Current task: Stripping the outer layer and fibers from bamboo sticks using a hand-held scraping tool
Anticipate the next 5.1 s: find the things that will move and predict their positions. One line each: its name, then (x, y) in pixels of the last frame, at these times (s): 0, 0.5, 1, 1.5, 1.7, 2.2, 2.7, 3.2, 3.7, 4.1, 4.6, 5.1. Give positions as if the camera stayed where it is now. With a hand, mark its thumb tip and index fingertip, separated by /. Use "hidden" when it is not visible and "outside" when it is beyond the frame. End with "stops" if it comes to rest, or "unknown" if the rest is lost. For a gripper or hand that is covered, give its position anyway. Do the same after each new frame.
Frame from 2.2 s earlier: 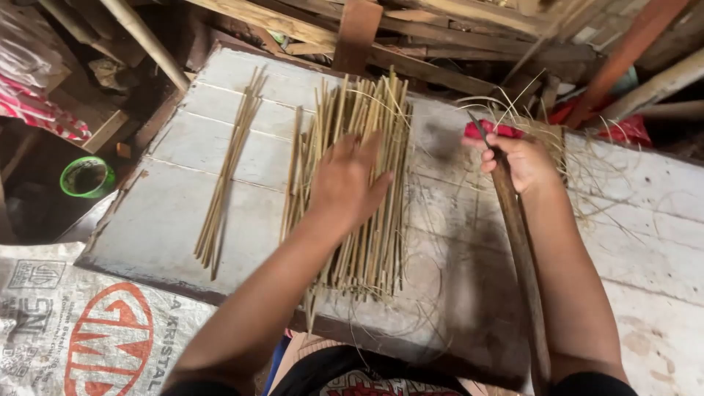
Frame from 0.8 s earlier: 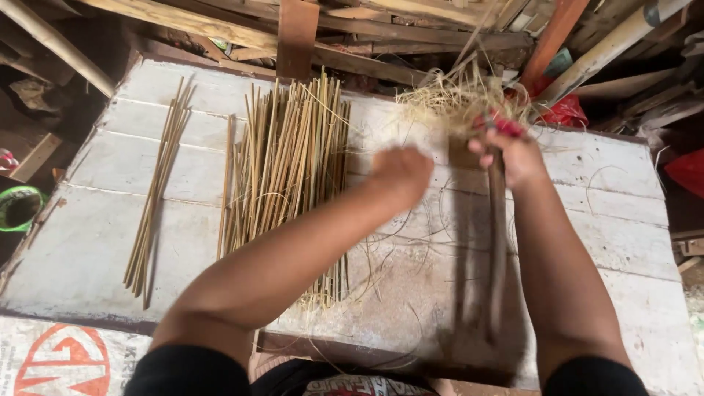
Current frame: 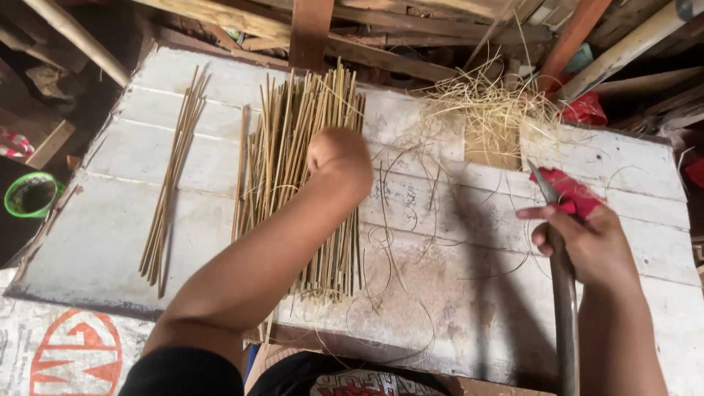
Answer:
long-handled knife: (562, 275) (536, 300) (526, 301) (506, 303) (443, 332) (521, 301) (436, 336) (564, 277) (517, 309) (575, 268) (531, 301) (436, 342)
thin pale bamboo stick: hidden (329, 50) (500, 124) (461, 217) (448, 220) (425, 255) (433, 235) (426, 240) (445, 242) (425, 230) (428, 250) (431, 236)
left hand: (325, 168)/(321, 148) (317, 135)/(305, 113) (407, 248)/(410, 237) (402, 276)/(405, 268) (392, 276)/(398, 272) (346, 312)/(352, 306) (368, 285)/(374, 281) (349, 298)/(359, 290) (365, 307)/(372, 296) (349, 305)/(356, 286) (352, 318)/(359, 310) (360, 299)/(366, 293)
right hand: (546, 206)/(537, 178) (533, 242)/(527, 224) (527, 238)/(518, 220) (487, 229)/(476, 213) (410, 278)/(395, 266) (498, 225)/(472, 204) (394, 281)/(385, 269) (574, 179)/(553, 159) (485, 227)/(461, 206) (593, 170)/(578, 183) (506, 202)/(484, 188) (396, 283)/(380, 268)

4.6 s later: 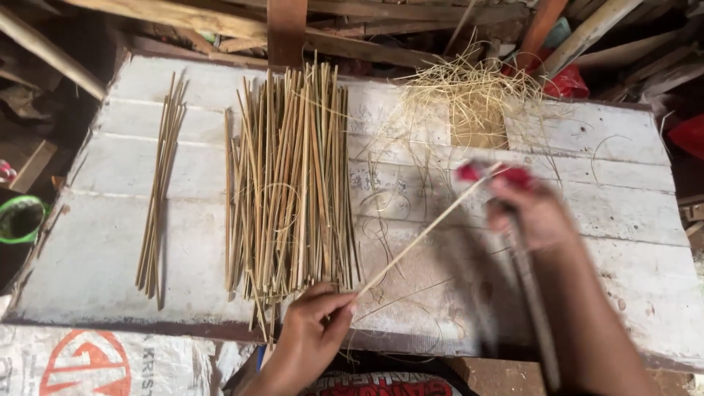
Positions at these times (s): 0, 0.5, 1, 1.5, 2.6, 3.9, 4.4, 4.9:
long-handled knife: (524, 275) (435, 325) (499, 299) (494, 283) (538, 261) (438, 318) (485, 294) (534, 259)
thin pale bamboo stick: (420, 235) (422, 222) (419, 218) (418, 235) (410, 243) (391, 256) (386, 255) (382, 252)
left hand: (352, 310)/(358, 301) (358, 291)/(363, 284) (348, 291)/(355, 283) (359, 299)/(364, 277) (351, 305)/(357, 306) (362, 281)/(366, 281) (353, 278)/(360, 278) (345, 279)/(354, 281)
right hand: (492, 181)/(470, 170) (392, 271)/(375, 258) (466, 226)/(460, 176) (464, 203)/(453, 192) (534, 174)/(508, 157) (403, 264)/(378, 227) (454, 217)/(443, 174) (529, 168)/(515, 150)

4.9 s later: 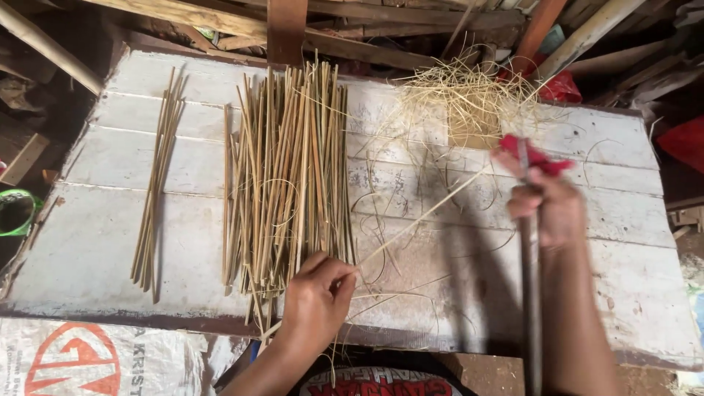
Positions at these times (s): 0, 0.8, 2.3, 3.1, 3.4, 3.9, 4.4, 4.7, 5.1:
long-handled knife: (531, 259) (424, 310) (474, 285) (487, 273) (473, 288) (501, 275) (467, 290) (462, 292) (454, 291)
thin pale bamboo stick: (383, 249) (380, 241) (352, 265) (353, 272) (356, 277) (357, 282) (324, 161) (349, 206) (371, 229)
left hand: (345, 275)/(354, 277) (358, 257)/(361, 257) (362, 263)/(365, 248) (354, 274)/(362, 274) (358, 280)/(365, 285) (353, 291)/(364, 296) (321, 166)/(330, 162) (343, 206)/(340, 205) (340, 237)/(336, 236)
right hand: (529, 169)/(515, 152) (387, 256)/(377, 253) (439, 201)/(427, 181) (470, 190)/(447, 167) (444, 206)/(423, 198) (496, 198)/(498, 208) (456, 226)/(441, 208) (446, 223)/(423, 198) (433, 220)/(418, 198)

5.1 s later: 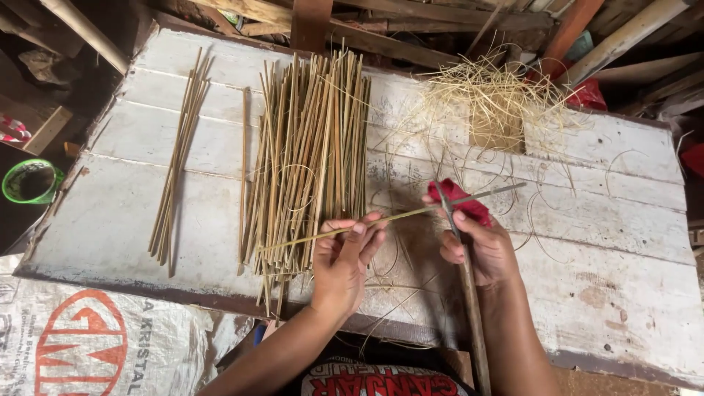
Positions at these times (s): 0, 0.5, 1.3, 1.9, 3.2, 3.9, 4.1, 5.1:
long-handled knife: (469, 286) (500, 285) (447, 310) (449, 313) (462, 306) (454, 303) (558, 230) (474, 299)
thin pale bamboo stick: (391, 218) (442, 219) (408, 235) (420, 228) (420, 228) (423, 222) (429, 221) (411, 242)
left hand: (359, 224)/(355, 222) (381, 266)/(380, 237) (373, 260)/(377, 254) (378, 272)/(385, 266) (374, 280)/(380, 287) (380, 275)/(386, 277) (371, 288)/(375, 294) (367, 290)/(376, 300)
right hand: (453, 214)/(439, 191) (490, 217)/(472, 198) (425, 244)/(422, 213) (416, 255)/(391, 218) (425, 245)/(416, 238) (416, 246)/(399, 234) (567, 147)/(554, 118) (431, 234)/(407, 221)

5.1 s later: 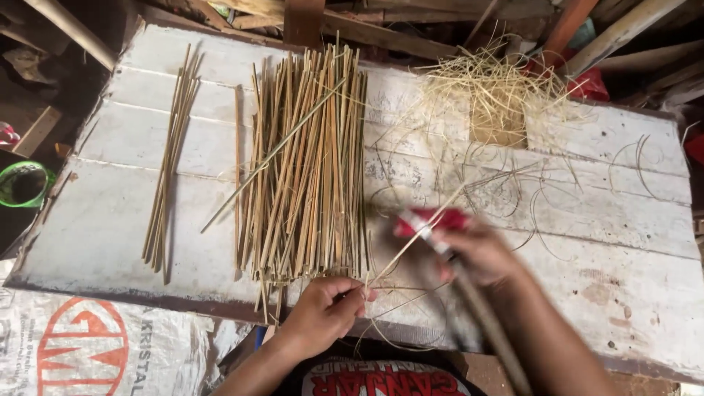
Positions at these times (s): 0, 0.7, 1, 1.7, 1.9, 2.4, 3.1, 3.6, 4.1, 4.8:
long-handled knife: (475, 303) (463, 302) (498, 296) (544, 267) (441, 313) (465, 305) (439, 302) (450, 299) (470, 287) (474, 283)
thin pale bamboo stick: (409, 244) (412, 197) (424, 236) (425, 235) (425, 226) (425, 227) (411, 195) (386, 206) (408, 222) (367, 261)
left hand: (366, 294)/(375, 304) (355, 271)/(367, 270) (367, 292)/(373, 294) (355, 292)/(361, 294) (368, 275)/(372, 269) (361, 284)/(367, 285) (352, 259)/(357, 257) (344, 255)/(349, 254) (352, 267)/(353, 266) (361, 268)/(368, 270)
right hand: (430, 237)/(405, 223) (443, 246)/(422, 210) (466, 221)/(446, 204) (538, 190)/(525, 161) (410, 258)/(383, 233) (431, 240)/(412, 207) (405, 235)/(405, 245) (423, 239)/(405, 209) (441, 211)/(426, 190) (443, 209)/(422, 188)

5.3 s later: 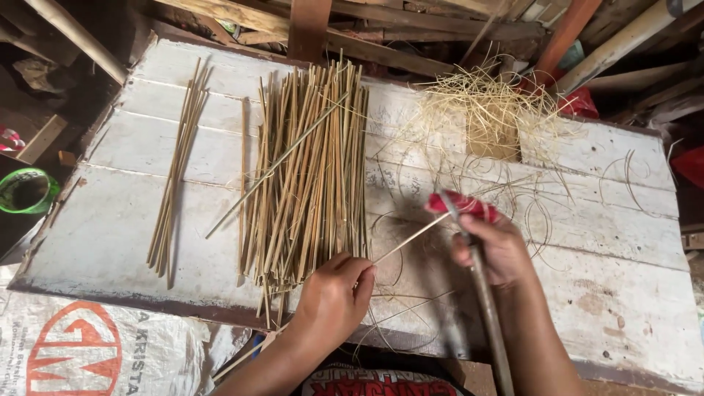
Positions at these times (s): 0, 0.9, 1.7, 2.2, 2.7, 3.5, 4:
long-handled knife: (482, 286) (453, 301) (515, 292) (497, 291) (484, 281) (425, 315) (567, 264)
thin pale bamboo stick: (368, 267) (359, 268) (352, 273) (363, 170) (418, 247) (438, 200) (429, 233)
left hand: (369, 271)/(372, 272) (369, 263)/(372, 263) (347, 269)/(351, 272) (386, 171)/(388, 175) (407, 253)/(424, 252) (373, 269)/(381, 264) (350, 291)/(343, 310)
right hand: (461, 219)/(442, 202) (427, 241)/(409, 225) (515, 221)/(494, 204) (493, 224)/(483, 211) (469, 208)/(456, 197) (388, 265)/(386, 268) (585, 180)/(577, 158)

